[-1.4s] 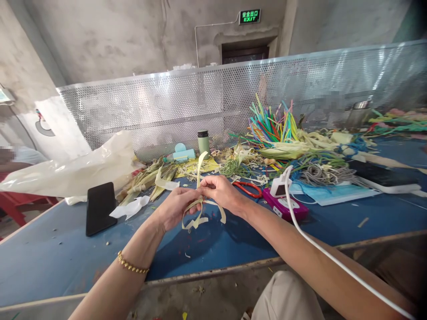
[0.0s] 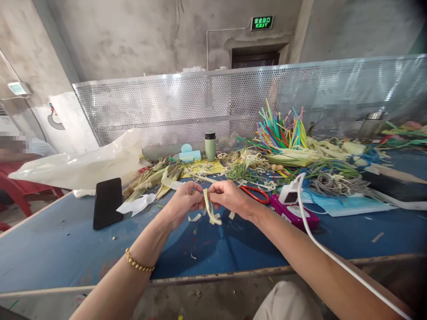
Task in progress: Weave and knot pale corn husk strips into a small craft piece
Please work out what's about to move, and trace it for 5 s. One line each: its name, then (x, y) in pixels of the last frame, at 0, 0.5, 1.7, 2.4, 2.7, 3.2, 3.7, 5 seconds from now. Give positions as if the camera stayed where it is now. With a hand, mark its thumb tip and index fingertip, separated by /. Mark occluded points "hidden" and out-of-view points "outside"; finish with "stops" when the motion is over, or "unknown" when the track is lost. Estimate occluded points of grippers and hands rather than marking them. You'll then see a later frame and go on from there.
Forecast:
left hand: (208, 196)/(203, 192) (208, 197)/(205, 194) (205, 194)/(195, 197) (207, 189)/(202, 198) (202, 194)/(195, 199) (207, 194)/(196, 200) (204, 191)/(191, 196) (208, 194)/(201, 197)
right hand: (207, 198)/(209, 201) (207, 197)/(208, 200) (211, 199)/(211, 197) (208, 193)/(206, 196) (206, 196)/(205, 198) (208, 194)/(206, 197) (209, 185)/(208, 187) (209, 194)/(211, 199)

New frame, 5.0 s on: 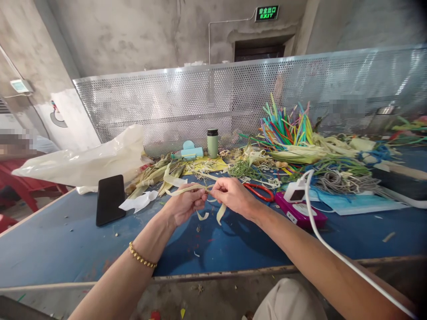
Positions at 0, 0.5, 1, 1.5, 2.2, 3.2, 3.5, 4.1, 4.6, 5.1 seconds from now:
pale woven corn husk strips: (207, 190) (209, 189) (207, 190) (206, 193) (209, 190) (206, 192) (206, 191) (212, 187) (217, 185) (219, 180)
left hand: (211, 192)/(204, 194) (210, 195)/(210, 193) (213, 190)/(207, 195) (215, 203)/(213, 202) (213, 191)/(207, 195) (209, 196)/(206, 197) (212, 193)/(206, 197) (209, 188)/(210, 193) (221, 190)/(214, 195) (224, 182)/(224, 185)
right hand: (212, 192)/(214, 197) (215, 184)/(211, 187) (211, 192)/(211, 198) (208, 191)/(209, 193) (206, 187)/(214, 197) (211, 193)/(209, 196) (209, 192)/(210, 196) (214, 183)/(222, 188) (215, 169)/(216, 181) (224, 162)/(221, 181)

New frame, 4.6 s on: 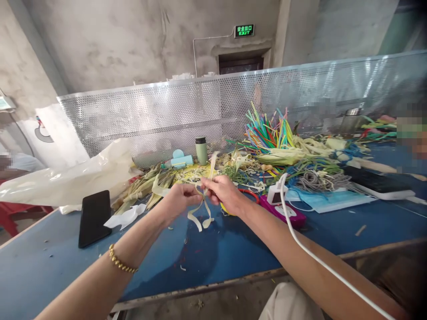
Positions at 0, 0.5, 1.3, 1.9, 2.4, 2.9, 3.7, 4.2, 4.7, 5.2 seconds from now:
pale woven corn husk strips: (202, 193) (204, 188) (198, 187) (188, 184) (192, 187) (201, 191) (204, 204) (205, 209) (201, 198) (206, 206)
left hand: (205, 198)/(200, 203) (208, 190)/(208, 192) (201, 189)/(201, 186) (191, 182)/(188, 181) (195, 187)/(193, 189) (204, 196)/(204, 197) (208, 209)/(207, 213) (208, 215)/(203, 215) (206, 203)/(200, 205) (213, 212)/(212, 215)
right hand: (200, 178)/(202, 189) (209, 170)/(207, 188) (203, 185)/(206, 195) (206, 188)/(208, 195) (212, 179)/(209, 182) (207, 178)/(211, 186) (194, 188)/(201, 193) (206, 171)/(205, 177) (198, 193)/(200, 194) (205, 200)/(208, 201)

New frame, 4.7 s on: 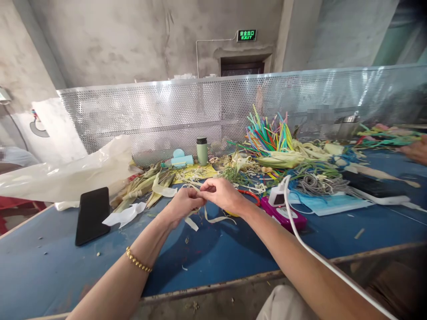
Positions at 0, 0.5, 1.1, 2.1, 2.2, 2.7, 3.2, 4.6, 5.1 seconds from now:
pale woven corn husk strips: (203, 198) (208, 206) (208, 209) (200, 206) (201, 206) (204, 201) (199, 193) (196, 192) (198, 190)
left hand: (208, 203)/(201, 205) (216, 212)/(214, 215) (213, 209)/(211, 215) (205, 203)/(201, 208) (207, 203)/(201, 208) (209, 200)/(205, 208) (203, 195)/(201, 198) (199, 191)/(202, 193) (202, 189)/(201, 190)
right hand: (200, 193)/(202, 194) (207, 200)/(210, 201) (204, 187)/(209, 189) (220, 168)/(220, 171) (211, 179)/(212, 186) (201, 190)/(206, 191) (201, 189)/(201, 189) (202, 190)/(199, 194) (209, 188)/(194, 189)

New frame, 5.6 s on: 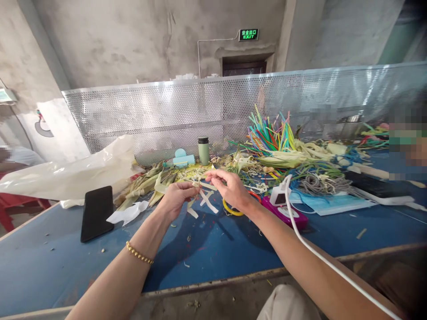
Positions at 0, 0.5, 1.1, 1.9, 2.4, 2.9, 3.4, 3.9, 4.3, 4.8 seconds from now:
right hand: (212, 180)/(203, 177) (204, 186)/(206, 192) (202, 189)/(210, 195) (204, 191)/(209, 200) (201, 189)/(204, 197) (201, 189)/(204, 197) (197, 198)/(199, 204) (201, 183)/(212, 187) (206, 180)/(210, 182) (203, 187)/(206, 183)

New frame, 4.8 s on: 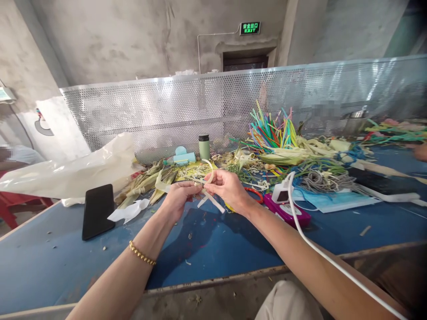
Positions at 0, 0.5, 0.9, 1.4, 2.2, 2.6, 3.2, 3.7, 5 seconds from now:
left hand: (205, 188)/(202, 191) (206, 190)/(205, 193) (208, 189)/(207, 194) (207, 190)/(200, 196) (204, 190)/(198, 195) (201, 188)/(196, 190) (204, 190)/(203, 191) (197, 184)/(192, 189) (200, 193)/(199, 197)
right hand: (204, 185)/(207, 181) (207, 183)/(208, 182) (208, 185)/(208, 181) (205, 183)/(208, 184) (208, 194)/(207, 198) (209, 188)/(209, 193) (203, 196)/(206, 203) (210, 196)/(211, 199) (208, 198)/(203, 201)

